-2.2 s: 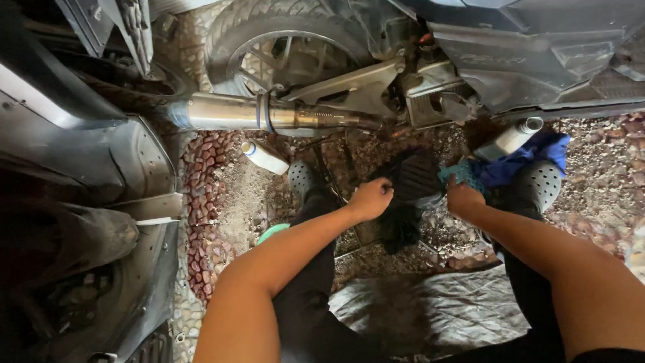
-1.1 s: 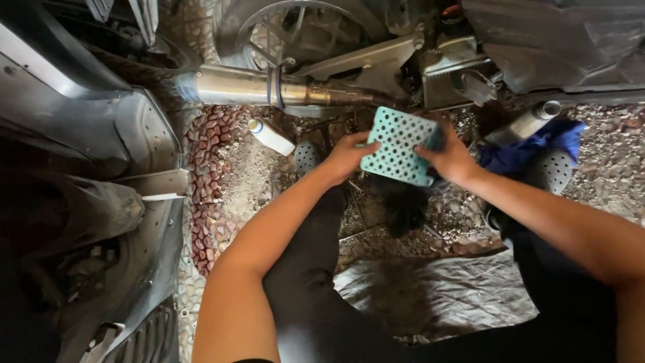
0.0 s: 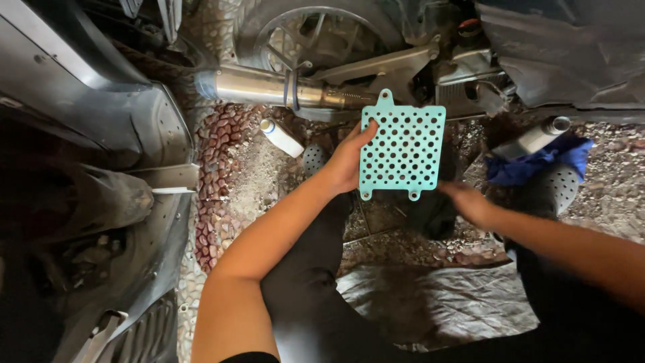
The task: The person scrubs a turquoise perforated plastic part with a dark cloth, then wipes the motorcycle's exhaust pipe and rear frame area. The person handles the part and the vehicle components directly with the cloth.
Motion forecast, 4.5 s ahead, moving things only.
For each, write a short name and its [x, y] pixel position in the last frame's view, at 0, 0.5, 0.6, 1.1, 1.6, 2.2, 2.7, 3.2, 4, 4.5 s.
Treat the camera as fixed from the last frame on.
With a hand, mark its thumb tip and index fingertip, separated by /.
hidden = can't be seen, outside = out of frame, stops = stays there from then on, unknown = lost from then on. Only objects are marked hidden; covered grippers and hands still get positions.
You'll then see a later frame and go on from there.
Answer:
turquoise perforated plate: [402, 147] [407, 142] [410, 141] [415, 160] [421, 174] [412, 145] [414, 137] [421, 141] [425, 147] [419, 149]
dark green cloth: [433, 212] [465, 150] [463, 148] [459, 156] [475, 139] [503, 141] [467, 178] [474, 175] [473, 167] [468, 170]
left hand: [372, 123]/[386, 116] [394, 138]/[397, 124] [395, 135]/[400, 122] [403, 153]/[411, 143] [410, 164]/[421, 154] [394, 137]/[399, 126] [400, 132]/[402, 120] [408, 139]/[412, 123] [415, 145]/[421, 131] [408, 146]/[412, 132]
right hand: [444, 187]/[437, 187] [482, 153]/[482, 129] [469, 183]/[447, 161] [484, 182]/[439, 166] [488, 169]/[450, 155] [545, 110]/[515, 112] [458, 156]/[454, 162] [470, 146]/[464, 165] [473, 140]/[464, 148] [458, 153]/[452, 155]

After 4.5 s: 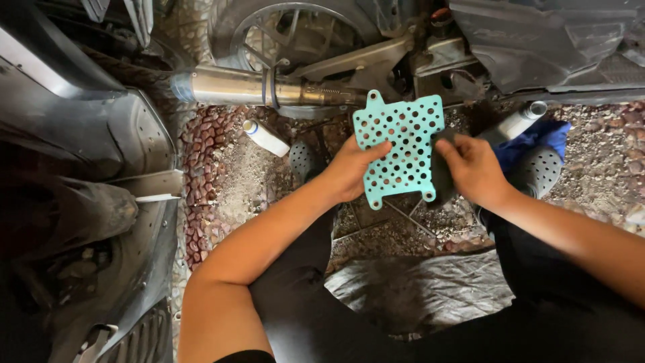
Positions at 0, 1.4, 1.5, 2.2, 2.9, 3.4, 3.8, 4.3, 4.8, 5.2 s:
turquoise perforated plate: [399, 147] [396, 143] [394, 144] [395, 155] [381, 128] [397, 126] [410, 177] [397, 162] [403, 203] [405, 196]
dark green cloth: [443, 166] [467, 133] [453, 145] [441, 136] [456, 178] [460, 151] [478, 148] [481, 150] [431, 179] [460, 180]
left hand: [388, 145]/[392, 131] [383, 142]/[385, 128] [380, 140]/[382, 126] [386, 147]/[392, 135] [362, 123]/[362, 113] [371, 127]/[371, 114] [369, 162]/[382, 140] [366, 137]/[381, 136] [408, 180]/[418, 180] [396, 169]/[408, 165]
right hand: [437, 149]/[431, 151] [472, 158]/[471, 161] [452, 179]/[448, 171] [449, 183]/[435, 164] [479, 160]/[480, 150] [462, 180]/[453, 177] [482, 173]/[487, 174] [492, 135]/[506, 127] [427, 184]/[419, 172] [465, 175]/[447, 157]

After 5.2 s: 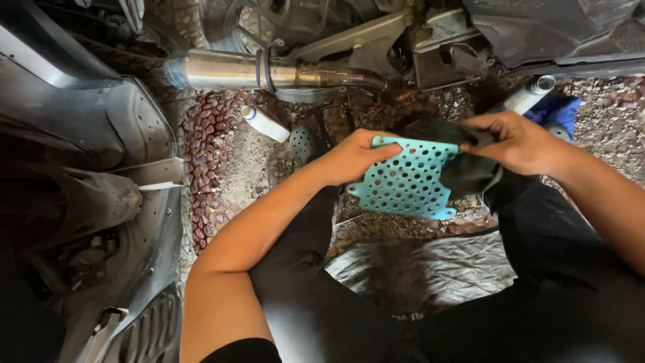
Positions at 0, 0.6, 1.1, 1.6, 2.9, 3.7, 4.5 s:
turquoise perforated plate: [407, 177] [407, 153] [406, 157] [408, 159] [412, 178] [404, 177] [405, 181]
dark green cloth: [466, 159] [466, 114] [454, 131] [457, 137] [446, 131] [427, 133] [435, 139]
left hand: [397, 150]/[410, 146] [377, 124]/[392, 122] [379, 130]/[394, 126] [386, 136]/[397, 131] [398, 145]/[410, 143] [397, 136]/[407, 134] [398, 140]/[407, 139]
right hand: [470, 153]/[452, 135] [483, 150]/[448, 117] [472, 156]/[444, 118] [474, 157]/[451, 119] [445, 140]/[438, 121] [432, 154]/[423, 130] [449, 154]/[429, 120]

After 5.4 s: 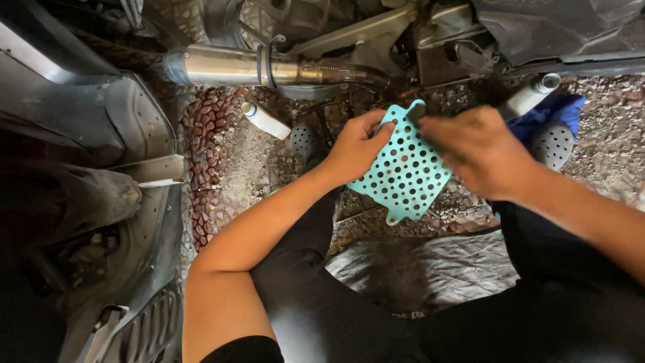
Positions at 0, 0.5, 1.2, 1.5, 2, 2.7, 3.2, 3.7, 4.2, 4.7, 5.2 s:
turquoise perforated plate: [402, 166] [390, 163] [400, 151] [399, 172] [394, 158] [397, 163] [399, 144] [420, 151] [440, 160] [431, 140] [427, 122]
dark green cloth: [428, 126] [432, 117] [457, 116] [429, 130] [451, 145] [467, 158] [478, 116] [464, 120] [485, 117] [464, 112] [489, 121]
left hand: [393, 126]/[403, 122] [381, 116]/[389, 114] [377, 112]/[389, 112] [393, 131]/[405, 127] [372, 116]/[385, 112] [373, 119]/[383, 117] [367, 111]/[378, 109] [394, 124]/[404, 121] [410, 147]/[408, 127] [402, 137]/[405, 120] [387, 124]/[391, 113]
right hand: [444, 154]/[424, 128] [420, 173]/[397, 138] [446, 150]/[434, 120] [427, 175]/[402, 146] [468, 154]/[438, 127] [480, 136]/[465, 122] [522, 103]/[512, 128] [465, 105]/[462, 110] [500, 88]/[488, 105] [448, 121]/[446, 119] [507, 93]/[495, 121]

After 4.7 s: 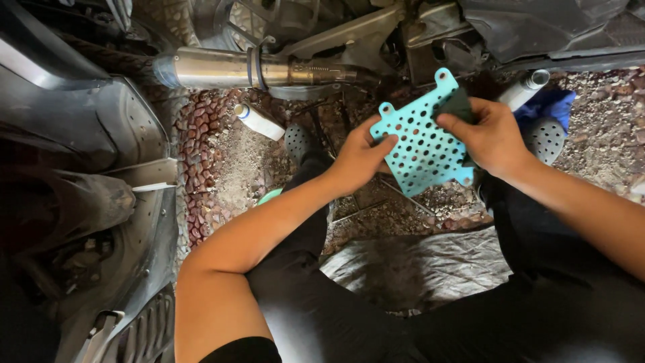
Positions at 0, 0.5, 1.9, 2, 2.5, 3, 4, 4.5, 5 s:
turquoise perforated plate: [425, 139] [420, 122] [413, 100] [413, 105] [427, 132] [402, 106] [408, 111] [412, 106] [423, 100]
dark green cloth: [457, 111] [482, 119] [443, 115] [443, 111] [477, 117] [453, 106] [466, 103] [461, 158] [490, 121]
left hand: [396, 138]/[399, 120] [381, 125]/[384, 114] [385, 136]/[395, 127] [387, 141]/[396, 132] [390, 148]/[400, 139] [371, 124]/[377, 117] [373, 123]/[378, 114] [363, 123]/[382, 116] [387, 135]/[395, 114]
right hand: [441, 121]/[439, 119] [499, 92]/[488, 119] [430, 167]/[407, 139] [433, 158]/[410, 130] [493, 87]/[486, 82] [454, 156]/[444, 148] [478, 126]/[476, 126] [468, 110]/[478, 103] [514, 74]/[512, 77]

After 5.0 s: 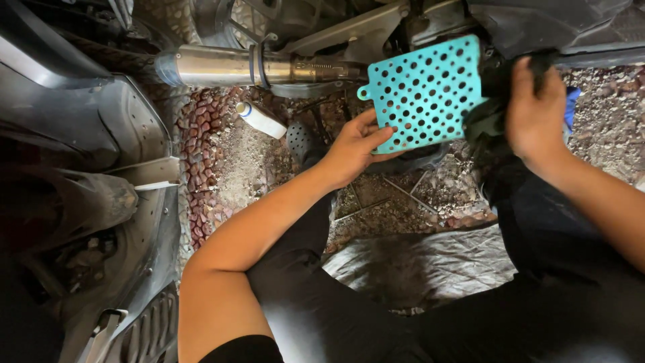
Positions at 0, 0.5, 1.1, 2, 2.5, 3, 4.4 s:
turquoise perforated plate: [425, 95] [414, 72] [425, 79] [400, 91] [420, 112] [433, 80] [419, 158]
dark green cloth: [494, 116] [502, 123] [455, 112] [469, 103] [465, 174] [460, 160] [447, 121]
left hand: [389, 130]/[396, 109] [378, 114]/[386, 97] [395, 123]/[402, 108] [375, 121]/[380, 109] [372, 125]/[382, 116] [353, 97]/[362, 91] [394, 127]/[395, 110]
right hand: [519, 68]/[516, 71] [545, 94]/[548, 80] [454, 153]/[442, 139] [484, 134]/[464, 111] [454, 148]/[446, 146] [454, 131]/[446, 132] [443, 132]/[444, 94]

